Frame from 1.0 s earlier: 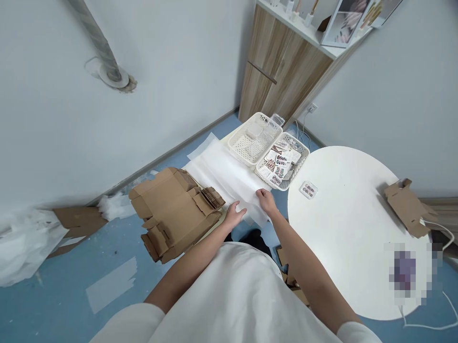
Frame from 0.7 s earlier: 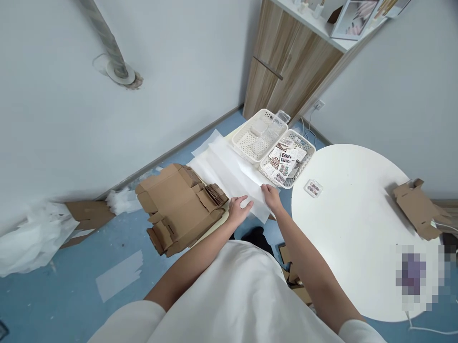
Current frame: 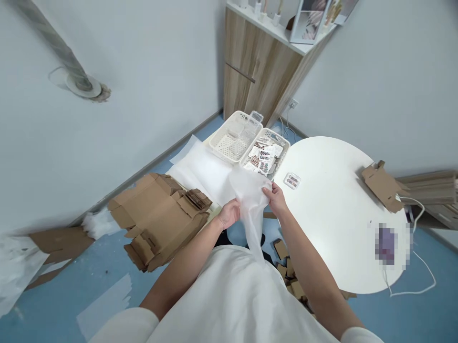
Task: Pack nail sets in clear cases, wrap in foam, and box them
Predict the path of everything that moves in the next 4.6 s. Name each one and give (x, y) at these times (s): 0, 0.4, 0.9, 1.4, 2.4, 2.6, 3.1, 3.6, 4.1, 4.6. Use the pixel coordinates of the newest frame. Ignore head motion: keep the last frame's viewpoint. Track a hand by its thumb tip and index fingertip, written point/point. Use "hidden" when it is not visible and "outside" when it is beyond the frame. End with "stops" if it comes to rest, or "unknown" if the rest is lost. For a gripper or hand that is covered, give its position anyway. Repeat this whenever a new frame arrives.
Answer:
white foam sheet: (250, 198) (308, 213) (358, 242) (362, 238) (350, 237) (347, 234) (341, 224) stops
clear nail set case: (292, 180) (292, 180) (292, 180) (292, 180) (292, 180) (292, 180) (292, 180) (292, 180) (291, 184) (312, 213)
left hand: (240, 205)/(244, 199) (296, 212)/(285, 194) (346, 244)/(331, 228) (338, 221)/(333, 221) (325, 244)/(315, 225) (322, 250)/(324, 236) (314, 240)/(317, 224) (287, 190)/(282, 177) (290, 187)/(288, 181) (317, 219)/(316, 212)
right hand: (264, 190)/(262, 185) (333, 231)/(328, 232) (382, 263)/(372, 266) (390, 260)/(378, 259) (359, 249)/(368, 244) (334, 255)/(336, 244) (337, 247)/(342, 237) (308, 201)/(306, 195) (298, 195)/(298, 187) (328, 231)/(327, 220)

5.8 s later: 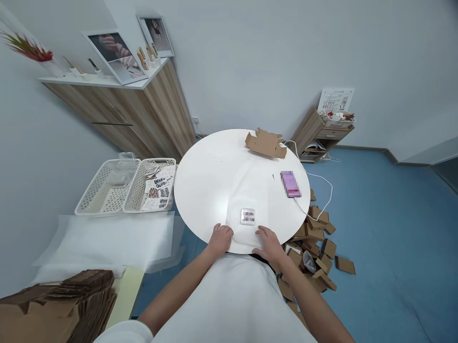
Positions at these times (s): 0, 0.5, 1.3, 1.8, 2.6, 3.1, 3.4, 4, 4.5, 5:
white foam sheet: (247, 202) (245, 206) (246, 209) (243, 205) (242, 207) (239, 213) stops
left hand: (229, 238)/(234, 238) (226, 219)/(226, 212) (238, 239)/(241, 229) (238, 226)/(240, 222) (236, 234)/(242, 221) (236, 237)/(238, 234) (232, 220)/(232, 221) (233, 233)/(236, 218) (236, 231)/(236, 230) (235, 227)/(240, 218)
right hand: (258, 245)/(257, 237) (261, 226)/(260, 227) (248, 239)/(248, 231) (251, 221)/(250, 222) (247, 234)/(245, 223) (247, 238)/(246, 234) (249, 221)/(249, 220) (248, 233)/(247, 222) (248, 233)/(247, 229) (251, 216)/(255, 207)

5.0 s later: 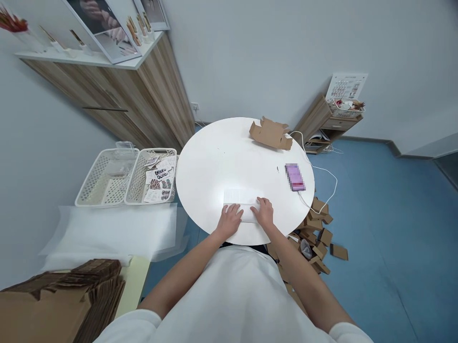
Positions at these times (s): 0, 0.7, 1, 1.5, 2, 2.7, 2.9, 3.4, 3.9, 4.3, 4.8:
white foam sheet: (242, 206) (252, 199) (251, 199) (252, 200) (255, 198) (255, 198) (255, 199) (258, 211) (256, 205) (256, 205) (242, 202)
left hand: (239, 219)/(243, 211) (251, 215)/(257, 208) (245, 214)/(233, 204) unknown
right hand: (254, 209)/(258, 200) (264, 207)/(263, 204) (263, 211)/(261, 204) (262, 211)/(259, 204) (261, 208)/(257, 203) (262, 219)/(256, 204) (262, 217)/(253, 202) (264, 222)/(261, 218) (263, 203)/(263, 199) (263, 213)/(262, 202) (251, 209)/(249, 200)

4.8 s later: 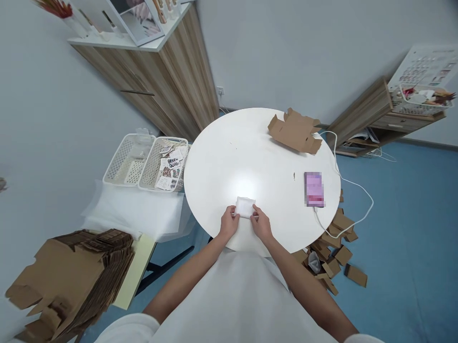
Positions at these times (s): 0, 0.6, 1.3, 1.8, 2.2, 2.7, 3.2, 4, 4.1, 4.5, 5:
white foam sheet: (245, 207) (198, 175) (194, 168) stops
brown cardboard mailer box: (63, 274) (63, 274) (63, 274) (63, 274) (63, 274) (59, 276) (70, 271) (58, 276) (58, 273) (69, 270) (86, 252)
left hand: (238, 215)/(236, 207) (196, 187)/(192, 177) (195, 189)/(191, 176) (184, 221)/(184, 212) (151, 260)/(152, 249) (96, 293)/(93, 286) (88, 300)/(87, 291) (62, 307)/(75, 300) (57, 311)/(68, 303) (62, 313)/(72, 305) (87, 289)/(71, 284)
right hand: (254, 217)/(254, 206) (205, 182)/(209, 174) (203, 178)/(209, 168) (204, 210)/(207, 198) (169, 233)/(168, 222) (89, 285)/(86, 281) (96, 256)/(92, 255) (89, 290)/(94, 285) (96, 286)/(101, 278) (65, 274)/(80, 255) (87, 249)/(99, 244)

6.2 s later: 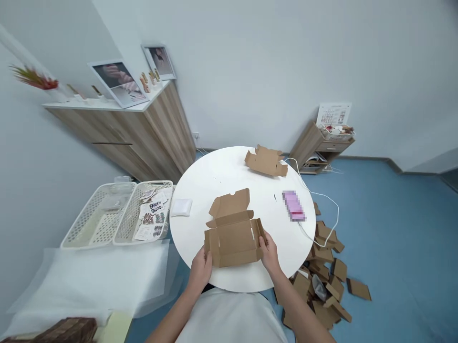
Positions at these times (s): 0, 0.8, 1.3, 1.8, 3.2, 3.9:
brown cardboard mailer box: (233, 232) (243, 228) (242, 226) (243, 226) (237, 232) (236, 233)
left hand: (209, 253)/(213, 247) (219, 252)/(211, 236) (221, 256)/(233, 250) (226, 252)/(236, 229) (222, 249)/(221, 243) (221, 248)/(218, 233)
right hand: (261, 238)/(259, 227) (262, 238)/(271, 225) (260, 221)/(259, 216) (262, 230)/(261, 223) (242, 263)/(243, 230) (244, 268)/(242, 233)

